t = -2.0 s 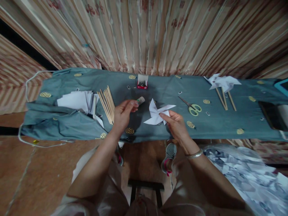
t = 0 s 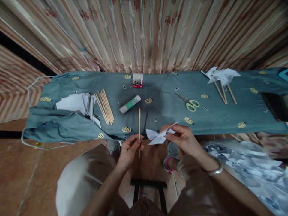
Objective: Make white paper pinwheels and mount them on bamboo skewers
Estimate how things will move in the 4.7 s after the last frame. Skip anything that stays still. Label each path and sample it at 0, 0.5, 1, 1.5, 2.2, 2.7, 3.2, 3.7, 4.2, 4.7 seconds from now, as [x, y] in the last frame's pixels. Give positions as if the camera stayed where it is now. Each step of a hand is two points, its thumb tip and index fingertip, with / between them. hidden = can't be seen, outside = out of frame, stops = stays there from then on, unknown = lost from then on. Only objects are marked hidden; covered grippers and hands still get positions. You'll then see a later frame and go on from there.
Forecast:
white paper pinwheel: [161, 134] [155, 129] [149, 125] [148, 125] [147, 125] [149, 123] [147, 120] stops
bamboo skewer: [140, 133] [146, 135] [147, 134] [147, 134] [148, 135] [148, 135] [146, 141] stops
left hand: [143, 139]/[143, 138] [148, 141]/[146, 141] [146, 141]/[144, 142] [145, 141]/[144, 141] [144, 142]/[145, 143] [145, 142]/[144, 144] [148, 144]/[146, 144] [150, 146]/[148, 143] stops
right hand: [163, 135]/[161, 134] [159, 129]/[157, 130] [156, 126]/[151, 123] [156, 125]/[150, 123] [156, 126]/[150, 121] [152, 122]/[150, 122] [149, 120]/[150, 121] [147, 120]/[147, 120] [146, 120]/[148, 120] [145, 122]/[148, 120]

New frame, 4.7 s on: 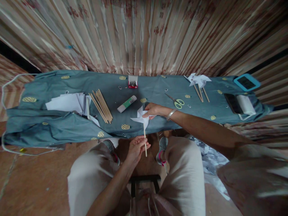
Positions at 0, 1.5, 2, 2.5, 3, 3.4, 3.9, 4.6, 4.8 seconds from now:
white paper pinwheel: [143, 117] [147, 110] [160, 90] [156, 85] [154, 83] [154, 83] [154, 85] stops
bamboo skewer: [145, 136] [146, 132] [155, 110] [152, 105] stops
left hand: [149, 139]/[145, 138] [150, 136]/[145, 135] [159, 114]/[154, 114] [156, 109]/[151, 108] stops
right hand: [142, 119]/[144, 117] [151, 105]/[152, 107] [174, 91]/[171, 92] [166, 91]/[166, 92] [160, 92]/[159, 95] [158, 94]/[157, 97] [170, 89]/[167, 96] [164, 93]/[164, 96] [161, 94]/[162, 98]

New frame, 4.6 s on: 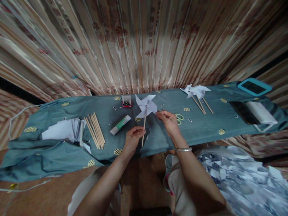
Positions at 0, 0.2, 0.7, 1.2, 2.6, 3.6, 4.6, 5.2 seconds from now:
right hand: [156, 113]/[157, 116] [153, 115]/[155, 118] [147, 118]/[150, 122] [147, 118]/[148, 124] [156, 113]/[157, 112] [154, 115]/[155, 118] [147, 119]/[148, 123] [168, 106]/[166, 110]

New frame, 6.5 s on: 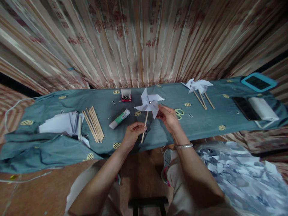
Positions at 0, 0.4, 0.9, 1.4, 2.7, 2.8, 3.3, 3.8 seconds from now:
white paper pinwheel: [149, 103] [148, 102] [148, 102] [149, 102] [144, 101] [143, 101] [143, 101] [141, 95]
bamboo skewer: [145, 122] [145, 123] [145, 122] [145, 122] [141, 122] [141, 123] [140, 122] [140, 120]
right hand: [159, 105]/[158, 111] [156, 107]/[155, 112] [153, 109]/[152, 113] [164, 104]/[161, 109] [155, 109]/[155, 112] [153, 109]/[154, 113] [150, 112]/[151, 115] [146, 117]/[148, 122]

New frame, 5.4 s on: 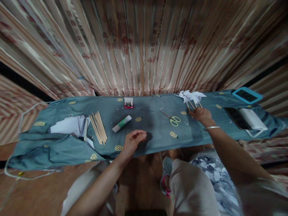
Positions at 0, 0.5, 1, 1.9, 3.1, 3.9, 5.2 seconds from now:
white square paper sheet: [68, 126] [68, 126] [68, 126] [68, 128] [112, 116] [146, 134] [143, 135]
left hand: [148, 134]/[146, 135] [145, 202]/[152, 203] [69, 154]/[71, 164] [74, 135]/[76, 134] [110, 133]/[113, 132] [143, 140]/[145, 137] [142, 153]/[146, 143]
right hand: [190, 113]/[193, 114] [143, 133]/[144, 126] [144, 133]/[144, 126] [144, 133]/[145, 126] [147, 130]/[147, 122] [150, 139]/[148, 140] [148, 133]/[149, 136]

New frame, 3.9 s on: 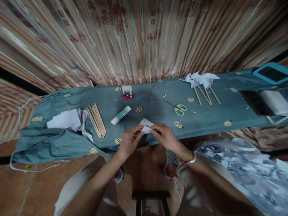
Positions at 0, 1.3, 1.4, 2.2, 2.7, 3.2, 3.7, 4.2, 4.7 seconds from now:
left hand: [143, 132]/[146, 128] [144, 145]/[148, 135] [144, 145]/[148, 135] [145, 146]/[147, 134] [136, 136]/[138, 127] [136, 135]/[137, 133] [140, 141]/[147, 133] [143, 144]/[148, 135] [144, 145]/[148, 135]
right hand: [151, 130]/[149, 132] [150, 124]/[151, 127] [150, 124]/[151, 127] [150, 125]/[151, 127] [150, 132]/[151, 132] [151, 128]/[152, 132] [150, 127]/[153, 131] [150, 126]/[153, 130] [149, 125]/[153, 130]

